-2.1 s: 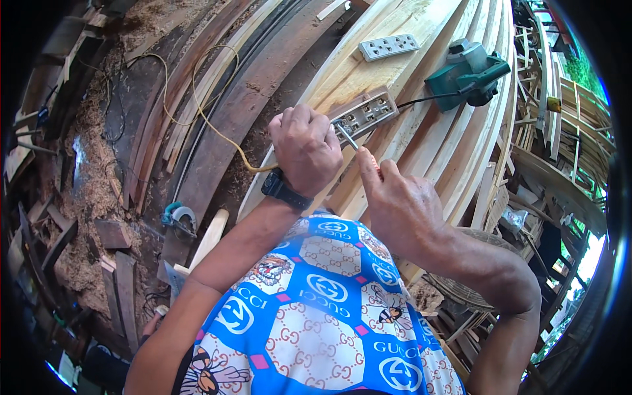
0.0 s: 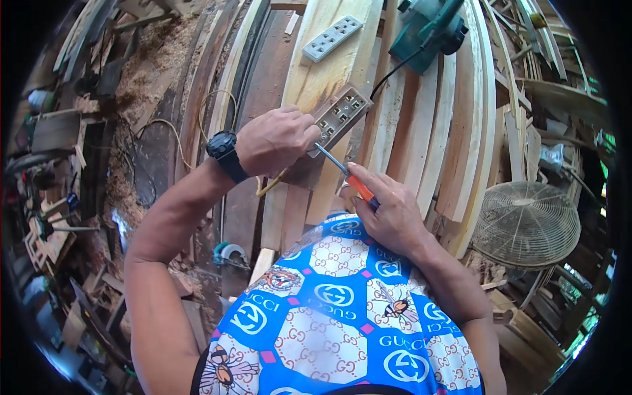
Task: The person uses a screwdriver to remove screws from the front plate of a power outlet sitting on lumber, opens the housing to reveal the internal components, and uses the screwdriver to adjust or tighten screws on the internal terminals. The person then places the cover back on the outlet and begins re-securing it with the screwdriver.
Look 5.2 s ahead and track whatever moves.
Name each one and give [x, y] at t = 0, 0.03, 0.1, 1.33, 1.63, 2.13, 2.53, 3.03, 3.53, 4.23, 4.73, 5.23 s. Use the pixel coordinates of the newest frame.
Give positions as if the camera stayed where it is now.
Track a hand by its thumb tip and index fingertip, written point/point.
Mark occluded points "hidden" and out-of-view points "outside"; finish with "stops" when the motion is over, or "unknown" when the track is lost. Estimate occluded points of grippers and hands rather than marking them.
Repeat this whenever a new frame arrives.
orange-handled screwdriver: [351, 178] [350, 178] [350, 179] [356, 163] [355, 164] [362, 162] [366, 159] [368, 159] [368, 161] [377, 125] [373, 114] [368, 109]
left hand: [303, 141]/[305, 137] [303, 141]/[304, 136] [303, 141]/[304, 136] [299, 135]/[304, 133] [302, 137]/[305, 134] [300, 132]/[303, 129] [313, 120]/[314, 117] [318, 121]/[316, 118] [312, 121]/[316, 119] [325, 152]/[307, 127] stops
right hand: [359, 199]/[353, 165] [358, 199]/[352, 165] [356, 199]/[351, 165] [372, 181]/[351, 158] [371, 182]/[351, 159] [380, 182]/[361, 154] [382, 180]/[368, 148] [384, 180]/[371, 148] [383, 182]/[371, 150] [389, 132]/[379, 117] [390, 117]/[375, 105] [382, 106]/[369, 101]

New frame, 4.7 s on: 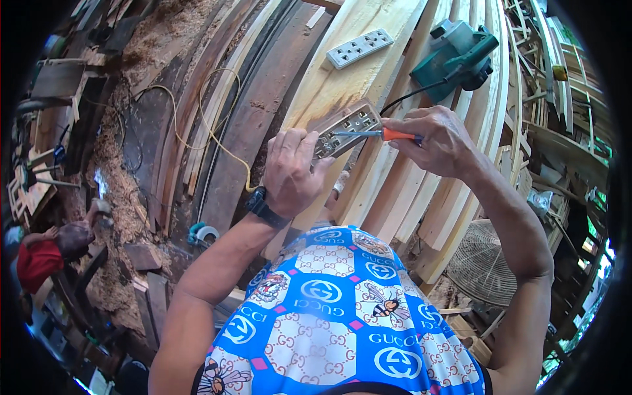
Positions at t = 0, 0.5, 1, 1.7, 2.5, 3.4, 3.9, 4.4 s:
orange-handled screwdriver: [382, 134] [379, 129] [373, 128] [377, 145] [389, 139] [410, 139] [391, 122] [384, 122]
open outlet base on wooden block: [336, 136] [336, 135] [335, 132] [352, 122] [356, 125] [354, 122] [345, 126] [338, 130]
left hand: [326, 162]/[317, 133] [327, 160]/[317, 132] [330, 154]/[320, 128] [343, 146]/[334, 124] [350, 147]/[339, 131] [353, 142]/[343, 115] [338, 130]/[332, 119] [329, 128]/[317, 127]
right hand: [398, 141]/[386, 125] [393, 129]/[382, 122] [391, 129]/[382, 118] [386, 155]/[378, 137] [396, 137]/[391, 133] [414, 147]/[404, 128] [399, 128]/[387, 115] [391, 127]/[380, 117]

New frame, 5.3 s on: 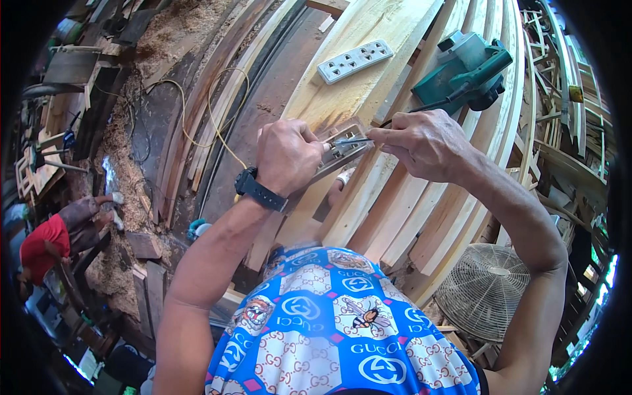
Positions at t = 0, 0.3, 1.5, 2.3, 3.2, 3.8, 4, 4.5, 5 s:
orange-handled screwdriver: [375, 139] [382, 136] [373, 141] [379, 147] [404, 139] [389, 142] stops
open outlet base on wooden block: [332, 150] [333, 149] [329, 145] [335, 148] [332, 149] [322, 158] [323, 162] stops
left hand: [323, 145]/[310, 144] [325, 144]/[311, 143] [326, 131]/[321, 124] [332, 138]/[328, 131] [335, 126]/[333, 120] [329, 134]/[327, 127] [334, 135]/[329, 128] [335, 139]/[329, 132] [336, 142]/[331, 135]
right hand: [389, 146]/[374, 135] [396, 145]/[372, 130] [395, 158]/[379, 137] [387, 169]/[375, 141] [428, 151]/[409, 133] [401, 152]/[388, 136] [397, 156]/[385, 140] [400, 157]/[386, 142] [404, 153]/[385, 141]

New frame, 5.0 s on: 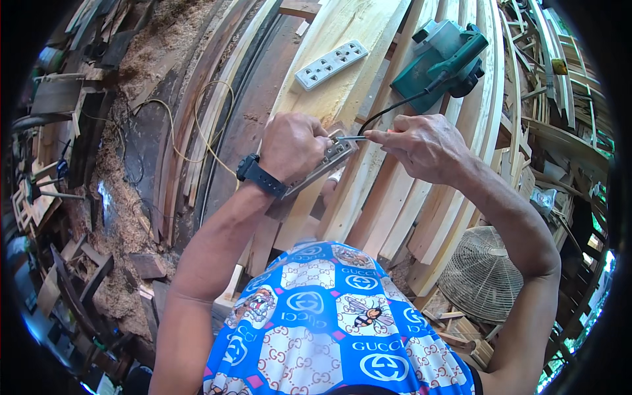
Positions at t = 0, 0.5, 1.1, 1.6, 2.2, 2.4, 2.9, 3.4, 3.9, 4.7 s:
orange-handled screwdriver: [375, 136] [380, 136] [373, 133] [367, 141] [352, 136] [348, 135] [346, 138] [344, 138] [356, 139] [353, 147]
open outlet base on wooden block: [318, 164] [320, 165] [316, 157] [299, 161] [297, 159] [297, 160] [296, 162] [295, 162] [302, 158] [296, 154]
left hand: [326, 141]/[320, 135] [324, 140]/[321, 137] [317, 134]/[314, 131] [310, 131]/[314, 125] [305, 135]/[320, 127] [305, 135]/[319, 128] [303, 138]/[310, 133] [305, 136]/[309, 133] [316, 135]/[328, 130] [319, 132]/[318, 129]
right hand: [390, 144]/[371, 135] [396, 145]/[367, 134] [388, 144]/[362, 132] [367, 152]/[368, 128] [334, 148]/[338, 138] [331, 147]/[335, 142] [329, 149]/[334, 150] [325, 149]/[334, 151] [338, 147]/[337, 142] [337, 157]/[341, 141]

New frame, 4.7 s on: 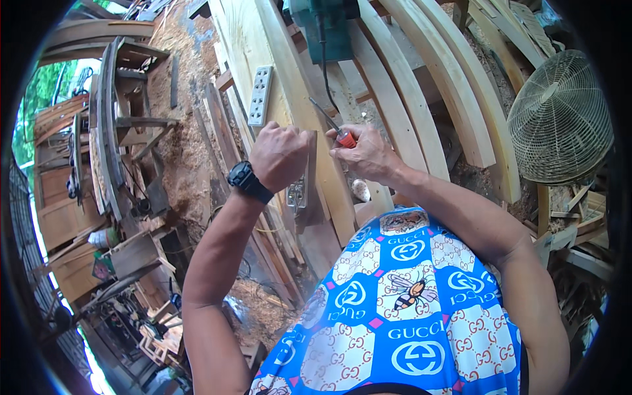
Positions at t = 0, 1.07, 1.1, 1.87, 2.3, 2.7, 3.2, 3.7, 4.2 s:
orange-handled screwdriver: [340, 132] [371, 134] [369, 134] [345, 161] [336, 162] [331, 161] [332, 165] [331, 179] [335, 182]
open outlet base on wooden block: [300, 176] [305, 172] [300, 172] [307, 165] [301, 169] [302, 167] [303, 166] stops
left hand: [301, 147]/[299, 146] [293, 147]/[297, 136] [293, 144]/[296, 132] [316, 162]/[290, 122] [308, 160]/[277, 128] [307, 155]/[283, 132] [308, 157]/[295, 138] stops
right hand: [332, 151]/[330, 136] [348, 153]/[348, 142] [350, 152]/[349, 141] [342, 169]/[326, 142] [333, 172]/[315, 151] [329, 169]/[315, 152] [328, 175]/[320, 153] [320, 178]/[316, 158] [320, 174]/[319, 154]

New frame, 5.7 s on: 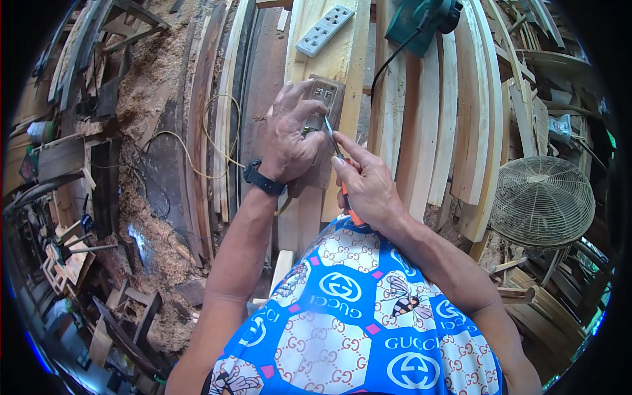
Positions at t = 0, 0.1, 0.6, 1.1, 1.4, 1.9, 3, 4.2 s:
orange-handled screwdriver: [342, 166] [342, 166] [345, 163] [365, 102] [353, 100] [349, 98] [355, 93] [346, 106]
left hand: [318, 133]/[324, 112] [318, 133]/[324, 112] [320, 130]/[325, 105] [328, 130]/[296, 102] [321, 139]/[290, 118] [322, 138]/[292, 121] [317, 133]/[294, 130] [314, 139]/[275, 130]
right hand: [334, 161]/[334, 139] [334, 160]/[335, 139] [337, 154]/[336, 134] [371, 111]/[356, 96] [367, 104]/[348, 97] [370, 101]/[343, 96] [375, 87]/[333, 103] [365, 109]/[339, 109]

